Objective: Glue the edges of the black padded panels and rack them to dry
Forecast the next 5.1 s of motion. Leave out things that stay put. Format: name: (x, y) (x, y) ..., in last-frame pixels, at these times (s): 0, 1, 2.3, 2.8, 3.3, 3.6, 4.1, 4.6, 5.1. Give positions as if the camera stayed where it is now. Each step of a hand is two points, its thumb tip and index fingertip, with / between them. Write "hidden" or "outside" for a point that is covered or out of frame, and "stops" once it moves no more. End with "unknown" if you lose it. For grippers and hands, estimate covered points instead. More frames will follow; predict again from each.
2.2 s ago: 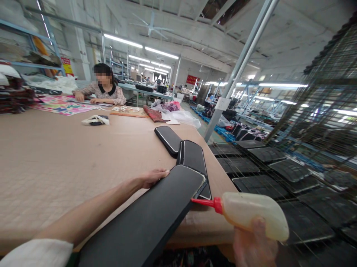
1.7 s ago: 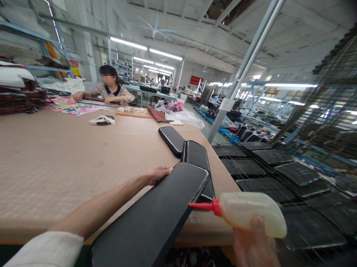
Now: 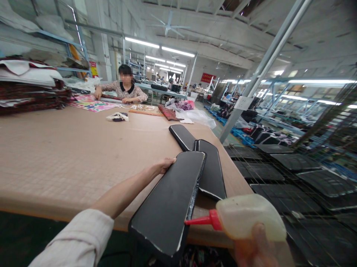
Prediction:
glue squeeze bottle with red nozzle: (247, 218) (252, 226) (253, 235) (261, 220) (233, 210) (236, 208) (262, 216) (293, 224) (307, 206)
black padded panel: (170, 200) (169, 183) (175, 179) (178, 162) (201, 176) (207, 177) (204, 177) (195, 177) (184, 192)
left hand: (178, 159)/(179, 164) (164, 155)/(167, 157) (157, 153)/(161, 156) (154, 154)/(156, 151) (178, 171)/(182, 169) (189, 180)/(189, 181) (221, 170)/(225, 161) (209, 165)/(217, 165) (199, 176)/(210, 177)
right hand: (249, 226)/(248, 215) (250, 230)/(249, 226) (235, 241)/(253, 234) (274, 224)/(261, 213) (249, 216)/(233, 199) (251, 212)/(236, 199) unknown

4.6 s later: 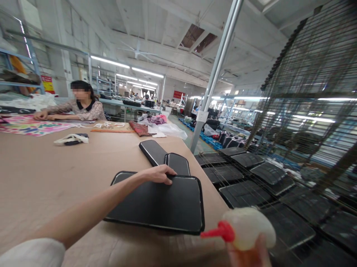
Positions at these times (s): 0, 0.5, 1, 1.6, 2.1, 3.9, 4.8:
glue squeeze bottle with red nozzle: (245, 228) (246, 208) (243, 217) (243, 227) (251, 231) (236, 236) (223, 242)
black padded panel: (158, 202) (139, 227) (128, 236) (128, 232) (124, 229) (140, 241) (149, 232)
left hand: (170, 184)/(179, 182) (155, 201)/(168, 200) (147, 206)/(158, 207) (147, 203)/(158, 203) (146, 198)/(156, 198) (158, 194)/(160, 197) (159, 188)/(158, 190)
right hand: (265, 230)/(247, 217) (248, 213)/(251, 200) (246, 224)/(246, 209) (246, 237)/(247, 241) (242, 244)/(249, 245) (228, 244)/(236, 242) (215, 258)/(223, 242)

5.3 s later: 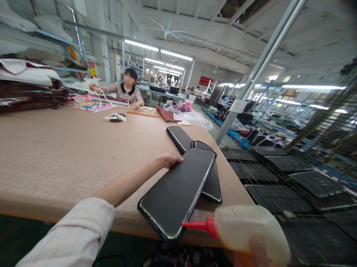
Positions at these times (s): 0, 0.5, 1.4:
glue squeeze bottle with red nozzle: (265, 216) (274, 206) (342, 225)
black padded panel: (178, 191) (179, 191) (262, 187)
left hand: (185, 162)/(184, 163) (185, 158)/(186, 158) (270, 166)/(272, 165)

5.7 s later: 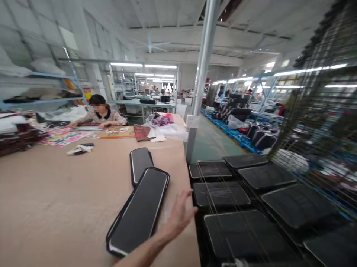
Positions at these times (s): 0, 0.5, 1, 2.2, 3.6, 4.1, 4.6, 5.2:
glue squeeze bottle with red nozzle: hidden hidden hidden (143, 195) (183, 214) (187, 221) (194, 226) hidden
black padded panel: (139, 211) (139, 205) (84, 198) outside (41, 226) (50, 221) (57, 217) (83, 213)
left hand: (196, 212)/(195, 194) (144, 194)/(141, 184) (108, 186)/(119, 183) (67, 232)/(88, 232) (103, 192)/(106, 199) (109, 188)/(110, 194) (115, 182)/(117, 188) (123, 178)/(125, 184)

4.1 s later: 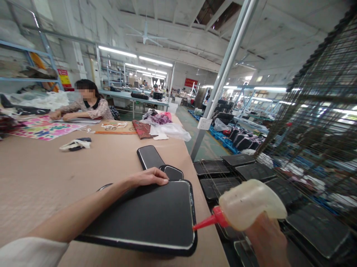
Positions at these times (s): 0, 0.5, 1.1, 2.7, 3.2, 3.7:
glue squeeze bottle with red nozzle: (249, 205) (256, 208) hidden (223, 201) (219, 210) (235, 178)
black padded panel: (144, 215) (140, 213) (153, 208) (154, 207) (156, 205) (155, 208)
left hand: (169, 183)/(164, 189) (167, 177)/(164, 184) (168, 174)/(165, 180) (166, 172)/(163, 176) (165, 168)/(162, 171) (167, 170)/(163, 173)
right hand: (249, 209)/(243, 199) (250, 216)/(254, 206) unknown

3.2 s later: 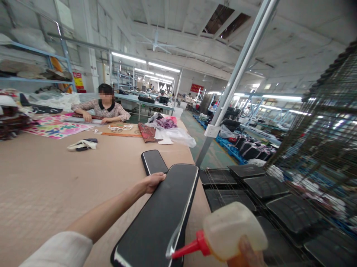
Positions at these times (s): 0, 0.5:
glue squeeze bottle with red nozzle: (231, 231) (251, 195)
right hand: (247, 228)/(245, 216) (252, 197)/(261, 188)

